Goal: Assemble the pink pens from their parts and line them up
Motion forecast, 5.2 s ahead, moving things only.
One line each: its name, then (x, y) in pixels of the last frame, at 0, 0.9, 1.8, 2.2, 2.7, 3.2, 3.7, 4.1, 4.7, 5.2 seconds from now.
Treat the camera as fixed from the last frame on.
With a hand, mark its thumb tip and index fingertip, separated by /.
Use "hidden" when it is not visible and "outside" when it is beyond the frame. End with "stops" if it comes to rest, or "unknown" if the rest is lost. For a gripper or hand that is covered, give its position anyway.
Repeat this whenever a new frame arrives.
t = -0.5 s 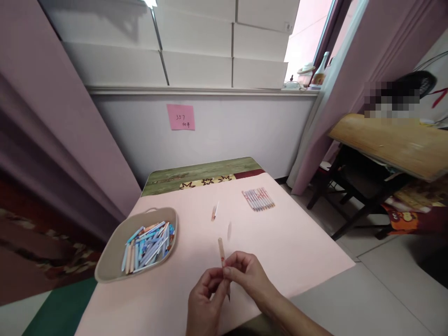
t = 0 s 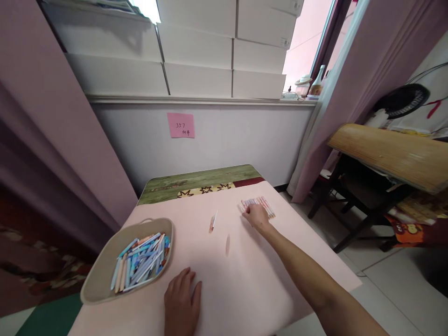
pink pen upper barrel: (211, 225) (211, 225) (211, 225) (211, 225) (211, 225) (211, 252) (194, 250) (195, 253) stops
white pen refill: (215, 220) (215, 220) (215, 220) (209, 221) (204, 242) (241, 222) (234, 230) (224, 241) (203, 249) (207, 249)
left hand: (197, 283)/(195, 274) (197, 282)/(196, 274) (197, 283)/(197, 277) (197, 284)/(197, 278) (198, 287)/(198, 280) (208, 261)/(205, 263) (204, 246)/(207, 250) (201, 251)/(203, 248) (195, 254)/(197, 252) (198, 252)/(200, 249)
right hand: (248, 213)/(248, 215) (240, 206)/(239, 204) (232, 213)/(231, 210) (212, 231)/(214, 231) (205, 248)/(212, 252) (240, 224)/(240, 220) (234, 231)/(232, 227) (228, 241)/(222, 240) (228, 242)/(227, 229) (227, 245)/(231, 248)

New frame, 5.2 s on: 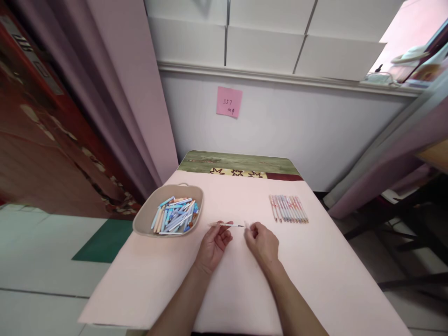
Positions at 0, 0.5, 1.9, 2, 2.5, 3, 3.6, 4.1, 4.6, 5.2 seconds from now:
pink pen upper barrel: (215, 224) (213, 225) (216, 224) (217, 224) (219, 225) (218, 224) (217, 224) (217, 223) (217, 222) (234, 209)
translucent pink pen lower barrel: (246, 227) (258, 219) (244, 228) (244, 228) (237, 229) (239, 228) (234, 230) (234, 230) (234, 230) (247, 221)
right hand: (248, 229)/(251, 233) (260, 219)/(262, 218) (243, 229)/(245, 231) (244, 228)/(246, 231) (244, 230)/(245, 237) (242, 231)/(243, 228) (240, 232)/(241, 233) (238, 234)/(241, 235) (238, 235)/(241, 236) (253, 222)/(252, 224)

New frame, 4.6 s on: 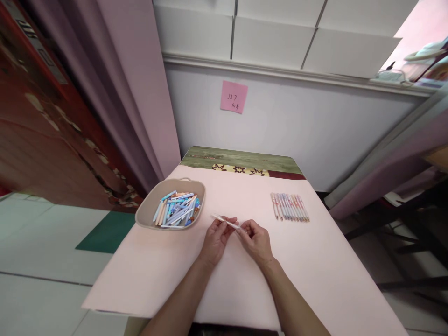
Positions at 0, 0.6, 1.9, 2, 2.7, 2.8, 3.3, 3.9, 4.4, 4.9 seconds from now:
pink pen upper barrel: (218, 217) (236, 205) (271, 196) (271, 195) (302, 200) (308, 197) (287, 196) (264, 195) stops
translucent pink pen lower barrel: (235, 226) (249, 217) (276, 205) (276, 204) (307, 211) (312, 209) hidden hidden hidden hidden
right hand: (239, 230)/(242, 231) (254, 218)/(254, 220) (276, 207)/(277, 211) (275, 206)/(279, 211) (310, 210)/(310, 215) (309, 208)/(308, 213) (276, 210)/(276, 213) (266, 208)/(269, 198) (260, 205)/(266, 194) (270, 198)/(281, 190)

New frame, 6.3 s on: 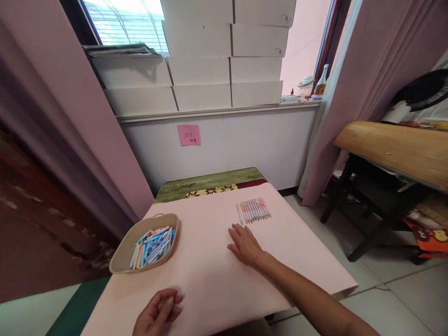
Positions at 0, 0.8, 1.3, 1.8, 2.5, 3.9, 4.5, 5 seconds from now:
right hand: (231, 241)/(231, 228) (239, 216)/(243, 218) (232, 219)/(238, 223) (207, 249)/(214, 255) stops

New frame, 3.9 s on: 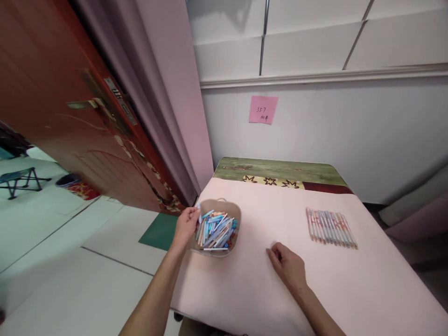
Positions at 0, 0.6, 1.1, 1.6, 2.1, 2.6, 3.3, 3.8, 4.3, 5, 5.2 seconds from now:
left hand: (200, 209)/(202, 214) (207, 220)/(211, 218) (212, 239)/(218, 232) (203, 231)/(204, 231) (204, 219)/(206, 218) (193, 228)/(193, 226) (228, 229)/(229, 216) (218, 218)/(217, 217) (210, 213)/(210, 213) (219, 230)/(221, 229) (220, 231)/(222, 231)

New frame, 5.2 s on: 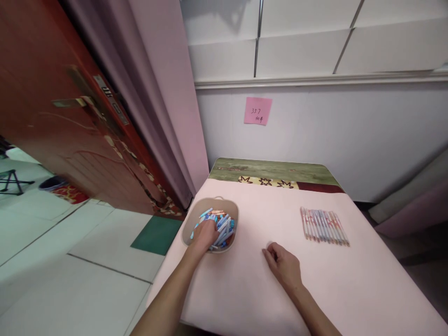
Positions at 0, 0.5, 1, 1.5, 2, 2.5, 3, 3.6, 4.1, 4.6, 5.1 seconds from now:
beige basket of pen parts: (211, 225) (211, 225) (211, 225) (236, 245) (240, 248) (243, 244) stops
peach pen part: hidden hidden hidden hidden hidden hidden hidden hidden (234, 221) (234, 227) (228, 238)
right hand: (267, 250)/(270, 257) (266, 250)/(270, 257) (266, 250)/(270, 257) (276, 243)/(275, 249) (249, 242)/(247, 241) (252, 229)/(249, 229) (245, 243)/(245, 228) (253, 226)/(251, 223) (252, 226)/(249, 226) (254, 230)/(251, 228) (247, 225)/(245, 226)

